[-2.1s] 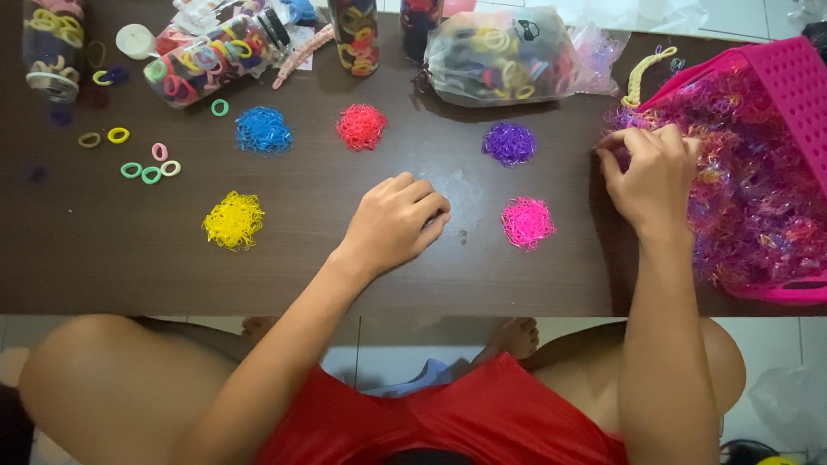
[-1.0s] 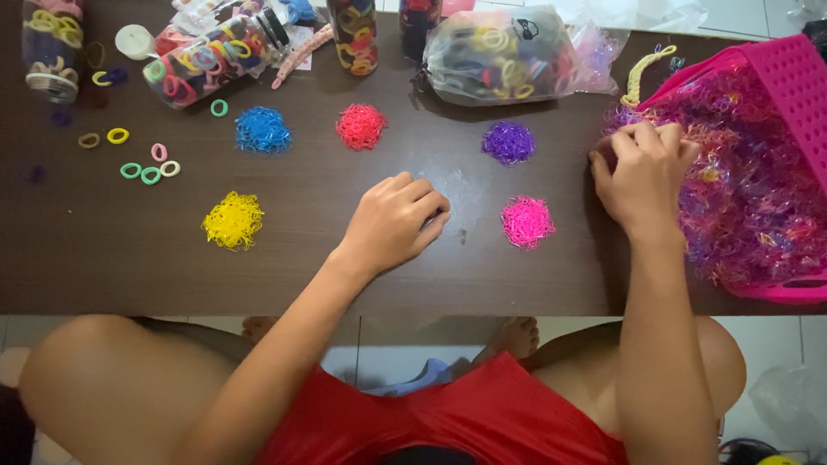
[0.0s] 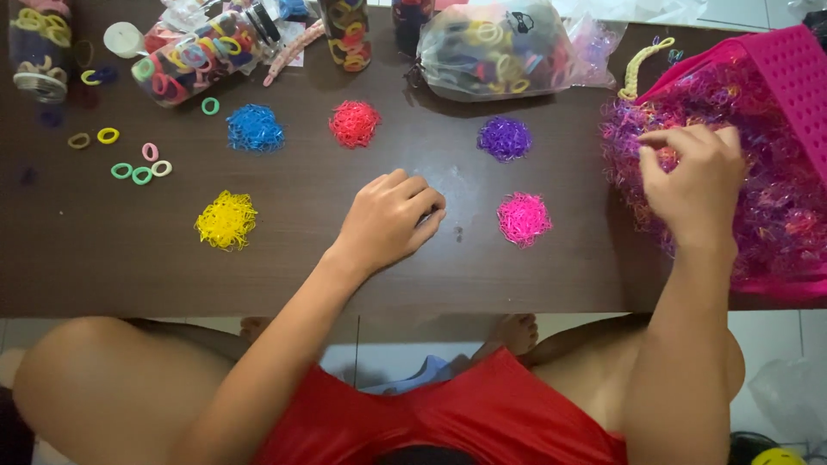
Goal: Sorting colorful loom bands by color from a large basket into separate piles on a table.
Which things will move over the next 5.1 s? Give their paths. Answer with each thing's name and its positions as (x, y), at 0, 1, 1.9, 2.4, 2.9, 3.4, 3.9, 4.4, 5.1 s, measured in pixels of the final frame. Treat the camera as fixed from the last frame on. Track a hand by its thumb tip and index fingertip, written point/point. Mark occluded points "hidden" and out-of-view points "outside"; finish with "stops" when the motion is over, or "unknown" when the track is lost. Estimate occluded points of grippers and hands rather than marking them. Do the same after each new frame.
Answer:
pink loom band: hidden (601, 143) (548, 166) (535, 214) hidden hidden hidden hidden hidden
right hand: (646, 145)/(642, 139) (607, 138)/(624, 143) (555, 171)/(559, 165) (540, 216)/(538, 209) (644, 151)/(641, 140) (619, 174)/(622, 164) (646, 187)/(646, 176) (627, 176)/(633, 166) (613, 166)/(615, 162)

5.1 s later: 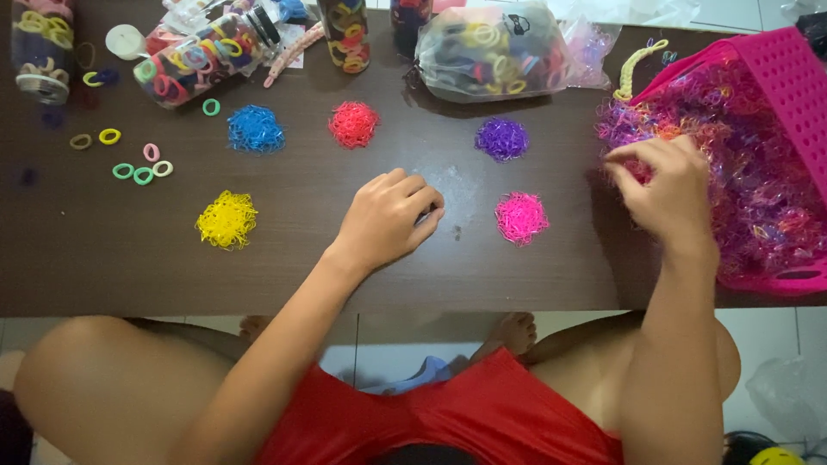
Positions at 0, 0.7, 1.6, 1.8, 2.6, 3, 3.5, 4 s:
yellow loom band: hidden hidden hidden hidden (617, 166) (590, 161) (474, 224) (238, 196)
left hand: (437, 204)/(432, 211) (435, 202)/(432, 211) (436, 205)/(431, 211) (437, 203)/(432, 209) (436, 205)/(433, 209) (440, 206)/(434, 207) (472, 228)/(463, 227) (228, 196)/(228, 199)
right hand: (607, 165)/(609, 161) (647, 169)/(631, 159) (628, 170)/(629, 167) (639, 153)/(641, 142) (621, 168)/(627, 163) (593, 165)/(594, 163) (479, 221)/(481, 226) (524, 195)/(521, 200)

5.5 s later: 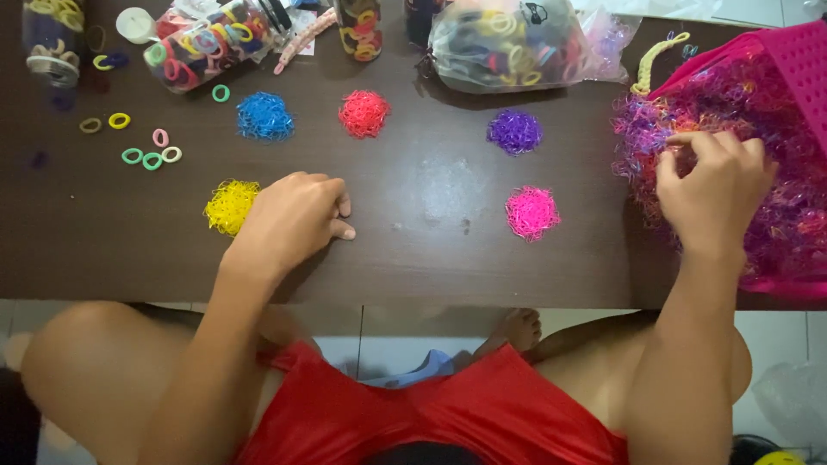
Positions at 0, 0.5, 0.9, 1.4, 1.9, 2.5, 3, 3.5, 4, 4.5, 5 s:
blue loom band: hidden hidden (658, 147) (596, 161) (440, 203) (264, 104) hidden hidden hidden hidden hidden
red loom band: hidden hidden hidden hidden hidden hidden (609, 155) (508, 193) (415, 138) (372, 101) hidden
left hand: (351, 235)/(336, 221) (351, 236)/(336, 219) (353, 232)/(351, 215) (410, 215)/(407, 193) (429, 199)/(432, 198) (262, 111)/(253, 100) (391, 192)/(384, 173) (465, 217)/(464, 193) (413, 147)/(413, 145) (374, 104)/(372, 96) (463, 199)/(466, 186)
right hand: (677, 153)/(672, 143) (668, 145)/(669, 145) (669, 151)/(666, 153) (603, 161)/(605, 171) (477, 227)/(480, 214) (613, 151)/(613, 143) (609, 161)/(621, 148) (519, 192)/(520, 191) (497, 196)/(501, 192) (612, 143)/(613, 137) (626, 163)/(626, 157)

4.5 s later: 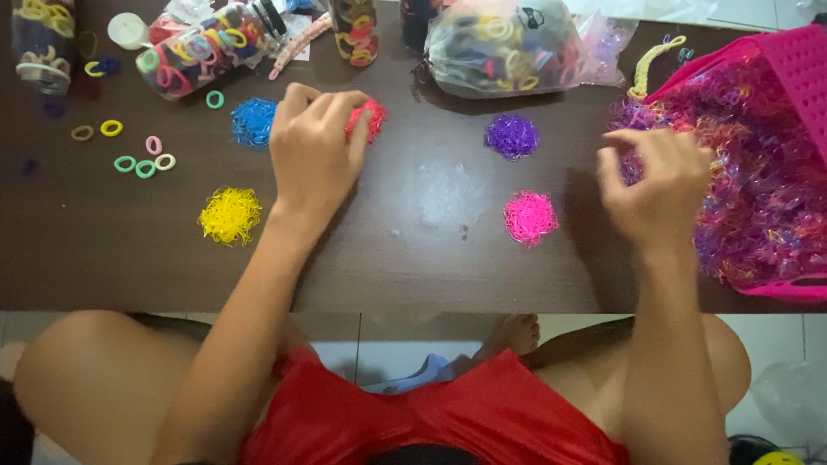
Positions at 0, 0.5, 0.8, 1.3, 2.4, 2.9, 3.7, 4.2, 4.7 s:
purple loom band: hidden hidden hidden hidden (591, 151) (536, 125) hidden hidden hidden
left hand: (369, 109)/(367, 101) (460, 203)/(463, 191) stops
right hand: (609, 147)/(610, 140) (623, 166)/(623, 159) (629, 152)/(635, 143) (622, 143)/(627, 140) (592, 154)/(607, 151) (542, 131)/(544, 125) (651, 145)/(650, 138) (617, 129)/(631, 126) (605, 126)/(616, 120)

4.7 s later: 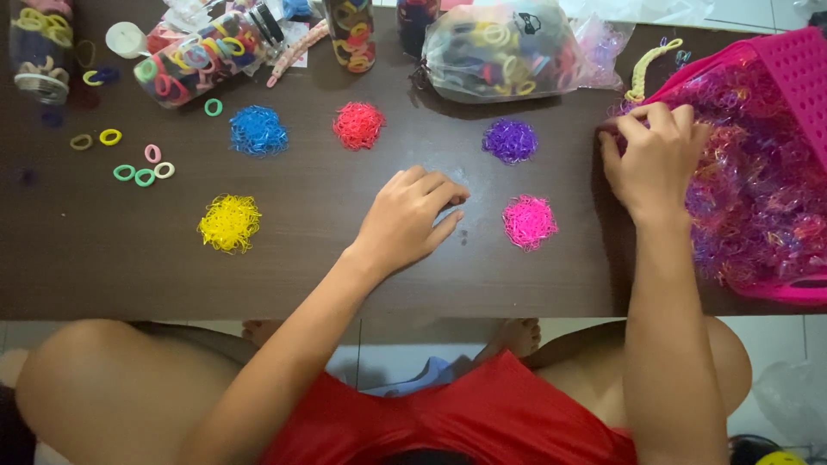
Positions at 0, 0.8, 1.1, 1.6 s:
pink loom band: hidden (583, 144) (580, 141) (578, 161)
right hand: (604, 130)/(615, 125) (588, 149)/(599, 135) (579, 142)/(591, 143) (591, 166)/(583, 164)

